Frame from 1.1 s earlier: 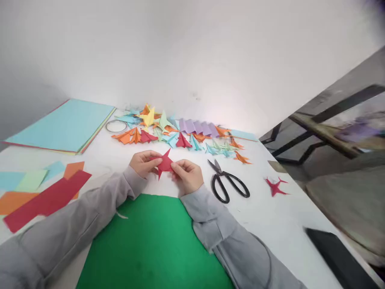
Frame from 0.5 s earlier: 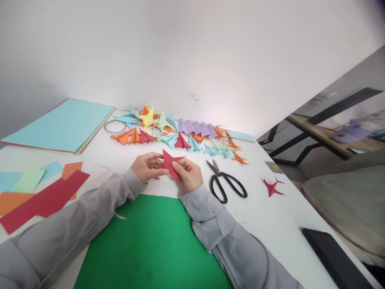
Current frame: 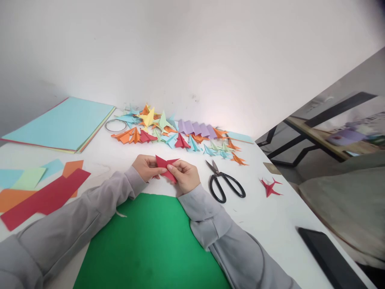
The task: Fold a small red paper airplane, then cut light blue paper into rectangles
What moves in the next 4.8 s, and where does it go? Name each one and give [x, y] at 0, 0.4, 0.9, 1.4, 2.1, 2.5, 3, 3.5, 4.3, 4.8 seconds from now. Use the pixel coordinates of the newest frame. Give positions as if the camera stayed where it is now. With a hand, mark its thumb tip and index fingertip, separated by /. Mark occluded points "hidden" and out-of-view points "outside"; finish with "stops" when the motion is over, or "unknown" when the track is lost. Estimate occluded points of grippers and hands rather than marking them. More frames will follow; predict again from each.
red folded paper airplane: [166, 165] [161, 160] [157, 155] [159, 156] [161, 158] [163, 159] stops
black scissors: [221, 179] [221, 179] [221, 179] [215, 181] [163, 200] [163, 202] [162, 202] [159, 201] [157, 202] [155, 202]
left hand: [171, 171]/[167, 167] [166, 163]/[163, 161] [162, 158]/[157, 153] [163, 157]/[161, 154] [165, 159]/[163, 155] [166, 162]/[165, 158] stops
right hand: [166, 164]/[170, 169] [164, 167]/[163, 168] [209, 173]/[210, 170] [216, 184]/[222, 179] [183, 191]/[173, 188] [179, 193]/[171, 193] [177, 193]/[170, 193] stops

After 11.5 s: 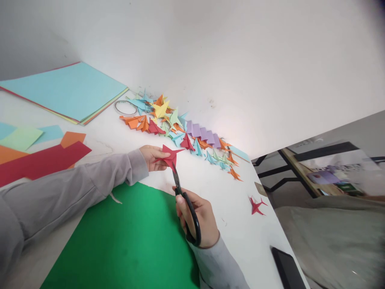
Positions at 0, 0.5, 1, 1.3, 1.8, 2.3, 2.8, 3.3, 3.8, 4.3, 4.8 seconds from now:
black scissors: [183, 201] [184, 201] [184, 201] [184, 201] [197, 195] [203, 179] [211, 185] stops
left hand: [174, 156]/[171, 155] [173, 156]/[172, 155] [172, 156]/[171, 155] [170, 154]/[171, 153] [171, 153]/[170, 151] [173, 159]/[171, 150] [177, 163]/[173, 156] [176, 159]/[170, 153] [175, 155]/[170, 152] [179, 169]/[176, 154] [183, 160]/[172, 157]
right hand: [176, 194]/[169, 188] [176, 194]/[169, 188] [175, 195]/[168, 188] [175, 195]/[168, 189] [188, 186]/[194, 179] [205, 184]/[207, 179] [180, 166]/[174, 170] [169, 161]/[168, 163] [176, 157]/[174, 163] [176, 156]/[172, 166] [178, 157]/[176, 161]

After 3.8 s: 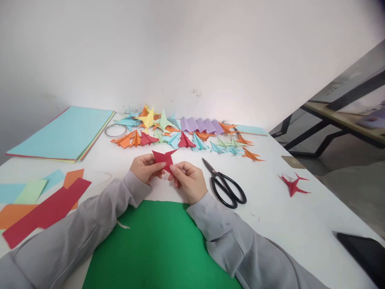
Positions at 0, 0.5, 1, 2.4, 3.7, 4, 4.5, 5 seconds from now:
red folded paper airplane: [164, 161] [165, 164] [166, 161] [173, 159] [179, 167] stops
left hand: [169, 164]/[165, 161] [177, 176]/[172, 161] [176, 167]/[167, 166] [175, 171]/[171, 172] [163, 171]/[172, 167] [157, 163]/[163, 157] [171, 169]/[168, 168] [169, 169]/[167, 162]
right hand: [170, 165]/[172, 172] [169, 164]/[171, 175] [171, 164]/[174, 169] [174, 163]/[175, 170] [193, 157]/[172, 172] [175, 163]/[174, 169] [170, 167]/[171, 170] [175, 163]/[176, 166]

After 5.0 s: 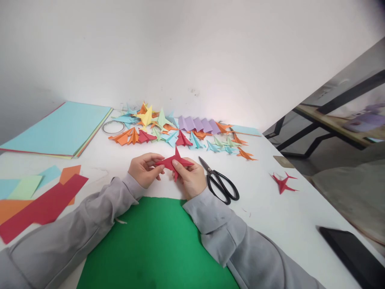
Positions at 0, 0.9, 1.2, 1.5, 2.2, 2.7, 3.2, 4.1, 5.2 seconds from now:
left hand: [167, 166]/[165, 159] [172, 172]/[172, 166] [173, 173]/[173, 171] [172, 168]/[168, 169] [170, 167]/[159, 166] [173, 168]/[158, 165] [172, 164]/[159, 164] [174, 168]/[161, 167] [172, 167]/[159, 167]
right hand: [172, 160]/[174, 164] [173, 160]/[173, 168] [171, 162]/[173, 172] [170, 166]/[173, 174] [168, 168]/[170, 170] stops

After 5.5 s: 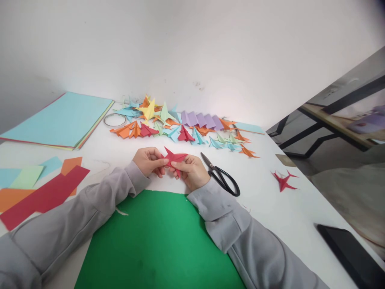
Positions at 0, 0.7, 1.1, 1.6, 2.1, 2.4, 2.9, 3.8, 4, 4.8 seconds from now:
left hand: [174, 160]/[161, 160] [174, 160]/[161, 160] [174, 159]/[162, 160] [176, 162]/[164, 157] [176, 163]/[165, 157] [176, 163]/[165, 157] [176, 167]/[166, 156] [176, 170]/[165, 157] [174, 169]/[164, 158] [172, 172]/[165, 161]

